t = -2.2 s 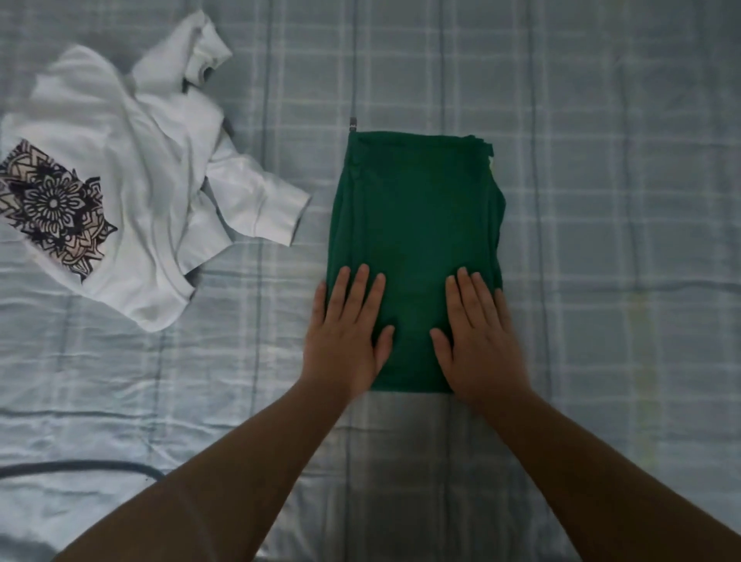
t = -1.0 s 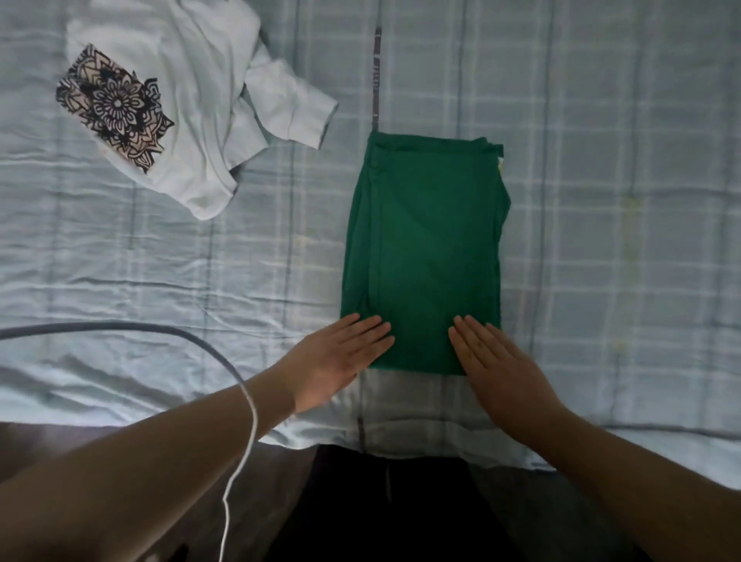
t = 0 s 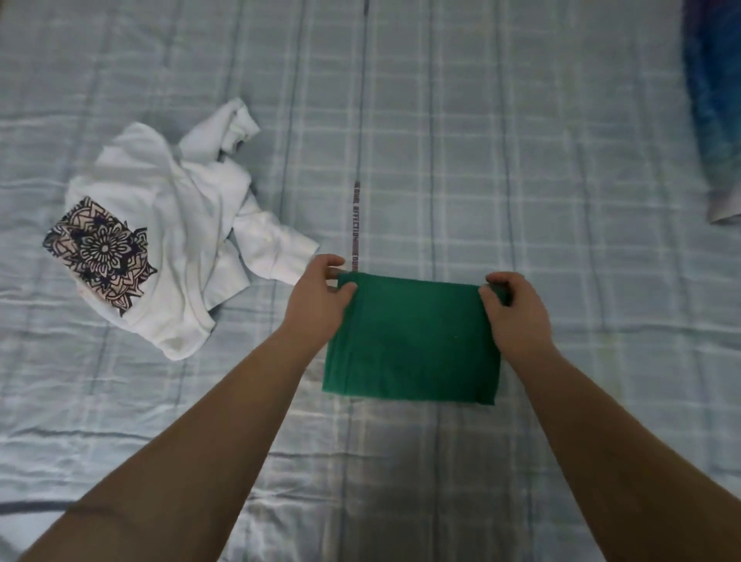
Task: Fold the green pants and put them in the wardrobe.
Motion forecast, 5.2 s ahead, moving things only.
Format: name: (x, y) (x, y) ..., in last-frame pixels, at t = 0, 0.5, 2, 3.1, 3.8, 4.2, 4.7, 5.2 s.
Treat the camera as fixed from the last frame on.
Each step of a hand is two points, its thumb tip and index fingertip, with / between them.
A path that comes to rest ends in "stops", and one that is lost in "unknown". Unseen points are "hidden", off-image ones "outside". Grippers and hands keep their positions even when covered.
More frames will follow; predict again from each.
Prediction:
left hand: (353, 283)/(347, 264) (398, 350)/(395, 309) unknown
right hand: (486, 286)/(488, 278) (433, 336)/(446, 297) unknown

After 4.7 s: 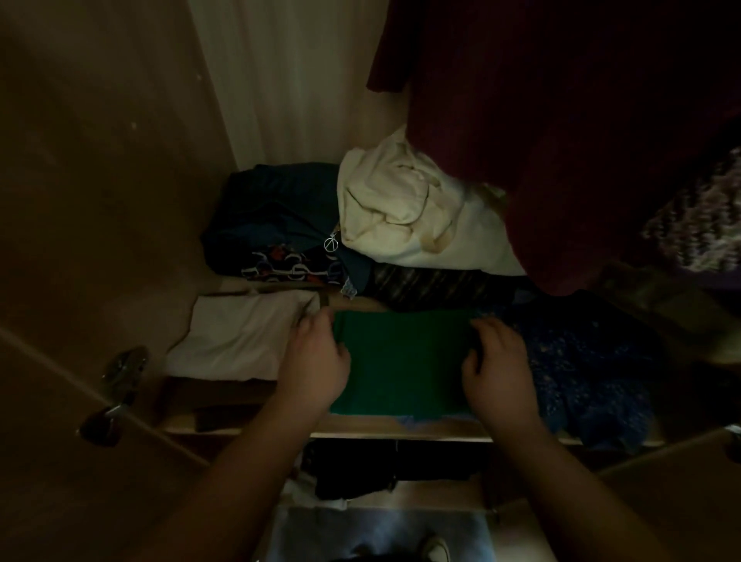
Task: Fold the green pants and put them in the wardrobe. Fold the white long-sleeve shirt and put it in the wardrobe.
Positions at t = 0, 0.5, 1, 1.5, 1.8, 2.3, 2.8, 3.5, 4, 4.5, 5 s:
left hand: (341, 342)/(332, 312) (400, 360)/(391, 323) (394, 428)/(379, 368) outside unknown
right hand: (476, 355)/(475, 323) (426, 362)/(437, 329) (479, 431)/(490, 377) outside unknown

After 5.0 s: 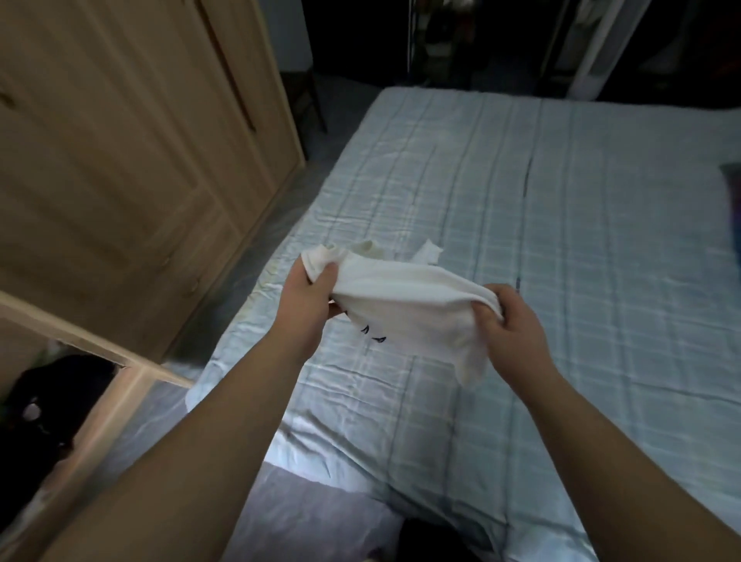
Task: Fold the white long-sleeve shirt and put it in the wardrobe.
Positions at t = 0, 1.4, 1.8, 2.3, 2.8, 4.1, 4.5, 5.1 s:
white long-sleeve shirt: (405, 307) (447, 417) (510, 423) (586, 432) (607, 552) (496, 388) stops
left hand: (333, 265)/(336, 253) (407, 300)/(426, 245) (400, 281)/(416, 235) (344, 201)/(364, 203) (243, 199)/(282, 212) (455, 277)/(447, 279) (455, 281)/(446, 277) (449, 417)/(452, 393)
right hand: (476, 302)/(474, 299) (730, 316)/(698, 356) outside unknown

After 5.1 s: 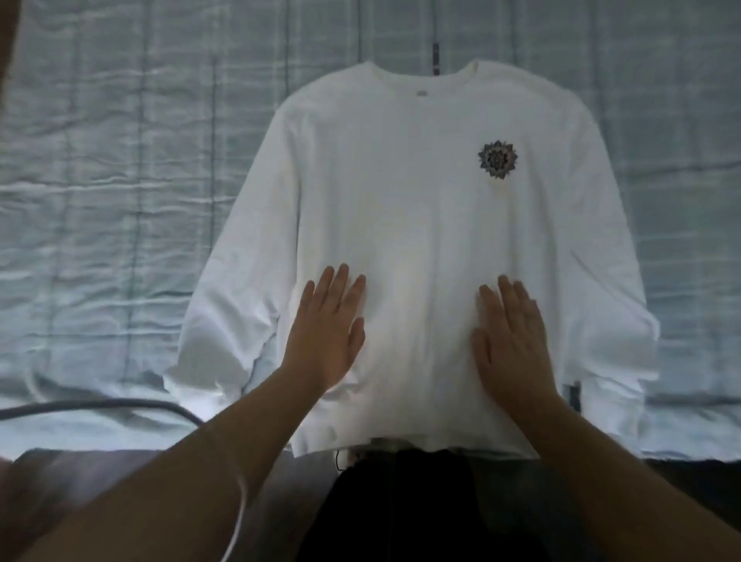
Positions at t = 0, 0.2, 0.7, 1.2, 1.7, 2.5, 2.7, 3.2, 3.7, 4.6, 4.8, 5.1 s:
white long-sleeve shirt: (423, 255) (423, 255) (423, 255) (423, 255) (423, 255) (536, 224) (497, 224) (529, 206) (657, 173) (639, 155) (533, 194) (452, 200)
left hand: (357, 318)/(356, 280) (354, 420)/(350, 374) (282, 446)/(343, 402) (310, 466)/(341, 402) (541, 362)/(555, 311) (739, 236)/outside (705, 260)/(711, 234) (727, 226)/(734, 218) outside outside/(738, 125) (598, 91)/(632, 109) (346, 101)/(386, 134)
right hand: (482, 330)/(489, 290) (477, 415)/(478, 375) (558, 453)/(508, 396) (537, 479)/(509, 409) (663, 377)/(677, 355) outside outside outside outside outside (626, 176)/(629, 141) (488, 177)/(495, 144)

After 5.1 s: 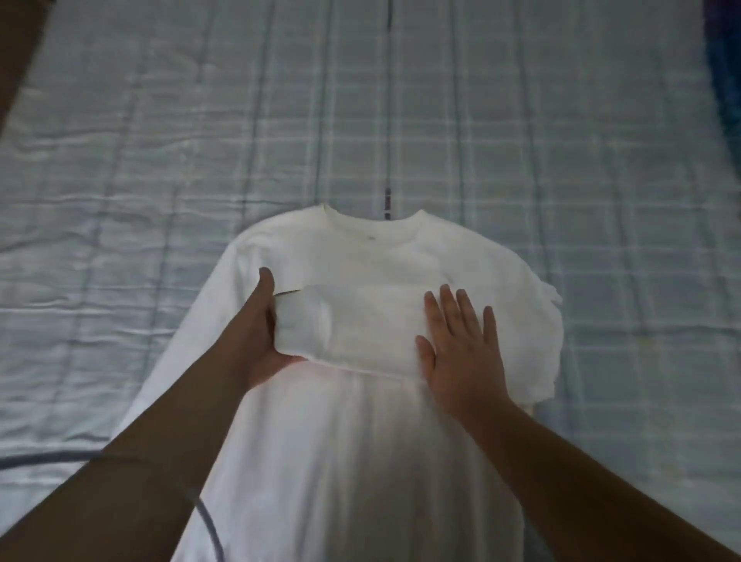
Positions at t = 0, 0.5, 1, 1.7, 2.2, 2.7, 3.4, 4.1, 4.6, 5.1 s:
white long-sleeve shirt: (370, 388) (326, 389) (310, 414) (236, 414) (155, 429) (166, 415) (195, 380) (197, 421) (354, 385) (378, 380)
left hand: (275, 270)/(321, 292) (250, 315)/(239, 312) (136, 455)/(146, 426) outside/(93, 535) outside outside outside outside (257, 355)/(261, 314) (347, 332)/(338, 297)
right hand: (424, 338)/(434, 300) (376, 342)/(392, 305) (221, 425)/(204, 391) (134, 396)/(136, 388) (119, 447)/(103, 432) (107, 387)/(91, 379) (55, 392)/(45, 354) outside (374, 294)/(359, 304) (513, 317)/(516, 331)

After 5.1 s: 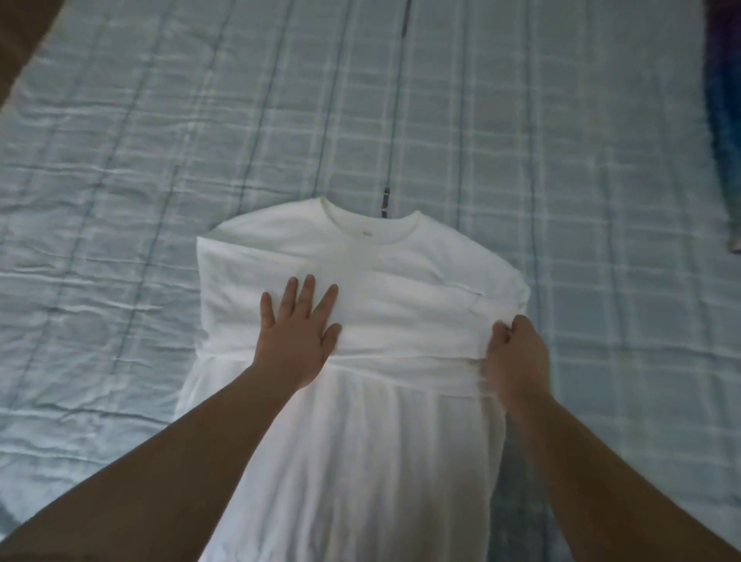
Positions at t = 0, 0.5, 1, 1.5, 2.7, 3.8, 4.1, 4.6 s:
white long-sleeve shirt: (361, 377) (351, 389) (351, 389) (337, 420) (327, 381) (349, 342) (350, 339) (350, 336)
left hand: (333, 324)/(328, 289) (323, 349)/(325, 311) (190, 510)/(183, 453) outside (101, 335)/(120, 332) (233, 224)/(233, 225) (239, 224)/(237, 219) (287, 349)/(287, 309)
right hand: (499, 323)/(502, 337) (472, 412)/(495, 374) outside/(471, 532) outside (542, 383)/(534, 378) (480, 255)/(488, 260) (472, 251)/(483, 255) (391, 360)/(403, 326)

